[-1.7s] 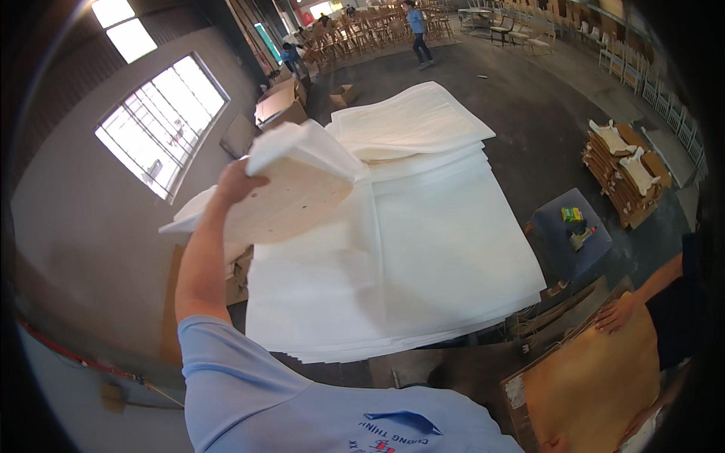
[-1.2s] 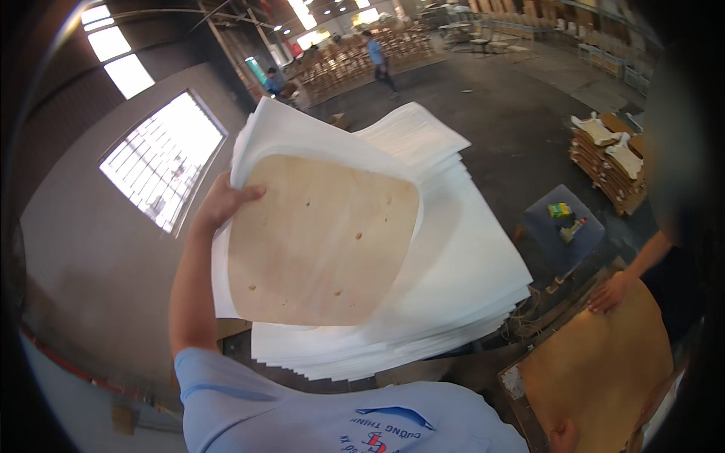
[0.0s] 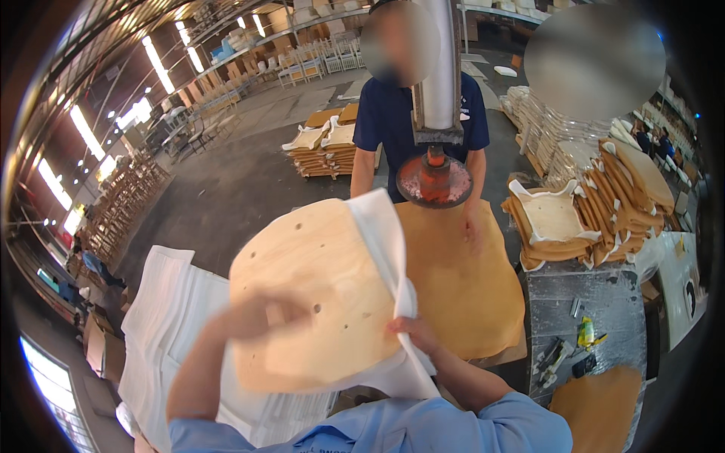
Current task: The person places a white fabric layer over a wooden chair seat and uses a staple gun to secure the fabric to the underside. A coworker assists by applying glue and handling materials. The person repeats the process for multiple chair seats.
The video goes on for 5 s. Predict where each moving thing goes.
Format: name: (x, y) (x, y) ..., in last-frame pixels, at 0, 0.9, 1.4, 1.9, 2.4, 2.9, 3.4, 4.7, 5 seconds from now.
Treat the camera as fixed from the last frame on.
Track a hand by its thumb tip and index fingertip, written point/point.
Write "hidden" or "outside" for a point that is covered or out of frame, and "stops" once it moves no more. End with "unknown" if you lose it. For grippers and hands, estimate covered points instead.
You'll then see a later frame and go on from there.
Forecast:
wooden chair seat with white padding: (314, 297) (364, 252) (372, 250) (411, 270) (407, 280) (406, 283) (419, 280) (417, 280) (412, 281)
left hand: (296, 321)/(303, 315) (311, 289)/(320, 269) (292, 307)/(303, 288) (337, 317)/(348, 313) (348, 331)/(347, 325) (352, 337)/(348, 334) (352, 336)/(346, 331) (324, 318)/(326, 319) (327, 316)/(324, 321)
right hand: (386, 326)/(382, 322) (477, 278)/(458, 269) (483, 270)/(461, 260) (497, 283)/(492, 286) (490, 293)/(490, 294) (488, 298)/(490, 291) (480, 317)/(491, 291) (501, 309)/(499, 311) (496, 309)/(498, 313)

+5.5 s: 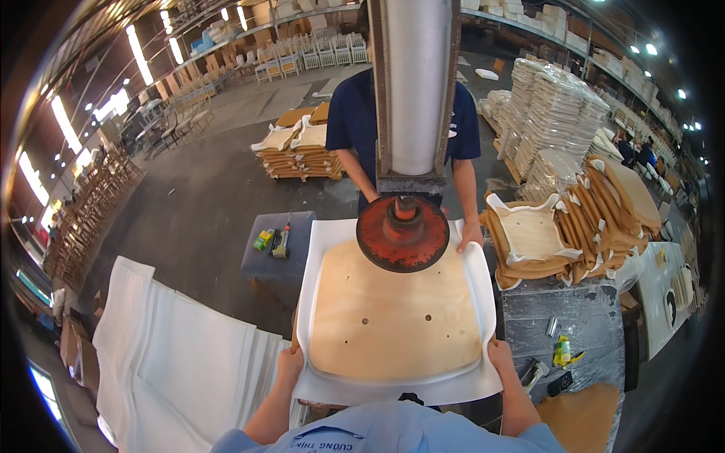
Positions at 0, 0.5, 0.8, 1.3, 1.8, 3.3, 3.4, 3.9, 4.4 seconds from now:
tan leather seat cover: (296, 334) (294, 334) (295, 335) (296, 334) (310, 293) (394, 389) (394, 389) (406, 386) (417, 389)
left hand: (304, 339)/(304, 348) (304, 341)/(302, 347) (306, 339)/(304, 346) (304, 335)/(304, 344) (302, 336)/(308, 349) (359, 340)/(359, 326) (356, 360)/(359, 355) (443, 398)/(446, 397) (465, 370)/(475, 376)
right hand: (487, 341)/(486, 343) (491, 339)/(487, 347) (491, 338)/(489, 347) (491, 341)/(489, 346) (491, 337)/(491, 352) (450, 324)/(450, 314) (483, 323)/(484, 312) (486, 363)/(484, 366) (471, 372)/(468, 373)

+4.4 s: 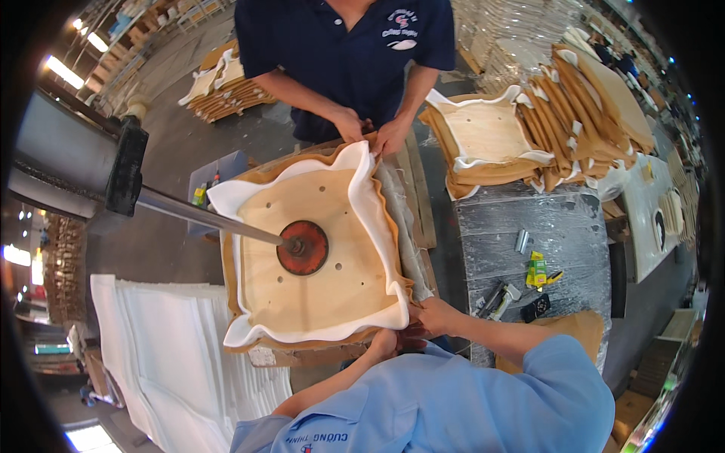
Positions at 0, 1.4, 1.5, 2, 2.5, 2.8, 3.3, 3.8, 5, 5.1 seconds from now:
tan leather seat cover: (340, 343) (311, 342) (310, 345) (300, 344) (286, 352) (312, 344) (323, 339) (336, 341) (355, 334) (355, 334)
left hand: (400, 311)/(416, 315) (265, 336)/(264, 341) (266, 338)/(264, 344) (260, 325)/(264, 336) (252, 364)/(267, 371) (289, 337)/(305, 348) (296, 327)/(305, 347) (301, 334)/(313, 354) (354, 373)/(354, 368) (356, 373)/(356, 365)
right hand: (407, 314)/(408, 312) (274, 341)/(275, 345) (270, 337)/(270, 343) (267, 330)/(276, 335) (327, 341)/(324, 350) (355, 328)/(348, 334) (345, 319)/(339, 340) (380, 324)/(374, 343) (499, 297)/(511, 299) (497, 301)/(511, 302)

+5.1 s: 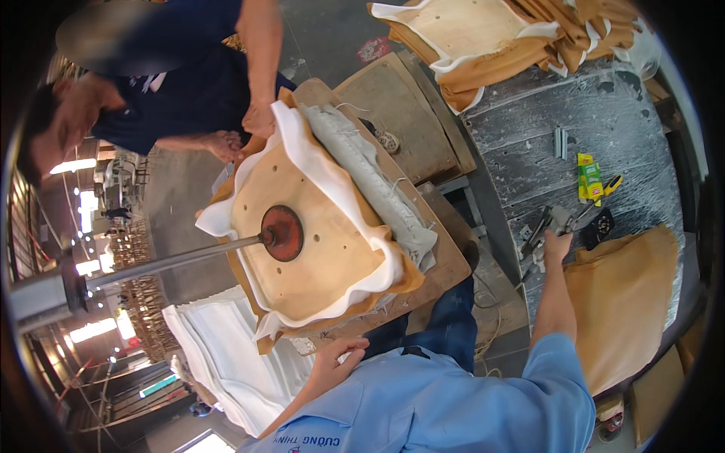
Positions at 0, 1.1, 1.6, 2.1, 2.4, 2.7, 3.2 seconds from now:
tan leather seat cover: (362, 306) (403, 262) (398, 253) (306, 339) (300, 337) (308, 338) (316, 342)
gray pneumatic staple gun: (548, 230) (436, 335) (409, 311) (379, 271) (376, 266) stops
left hand: (362, 350)/(364, 340) (382, 282)/(375, 277) (373, 262)/(369, 259) (374, 258)/(371, 254) (375, 272)/(368, 261) (372, 265)/(370, 258) (370, 266)/(371, 258)
right hand: (546, 227)/(565, 225) (422, 336)/(433, 318) (398, 318)/(412, 299) (376, 277)/(390, 274) (373, 273)/(389, 273) (373, 277)/(389, 276) (378, 277)/(387, 268)

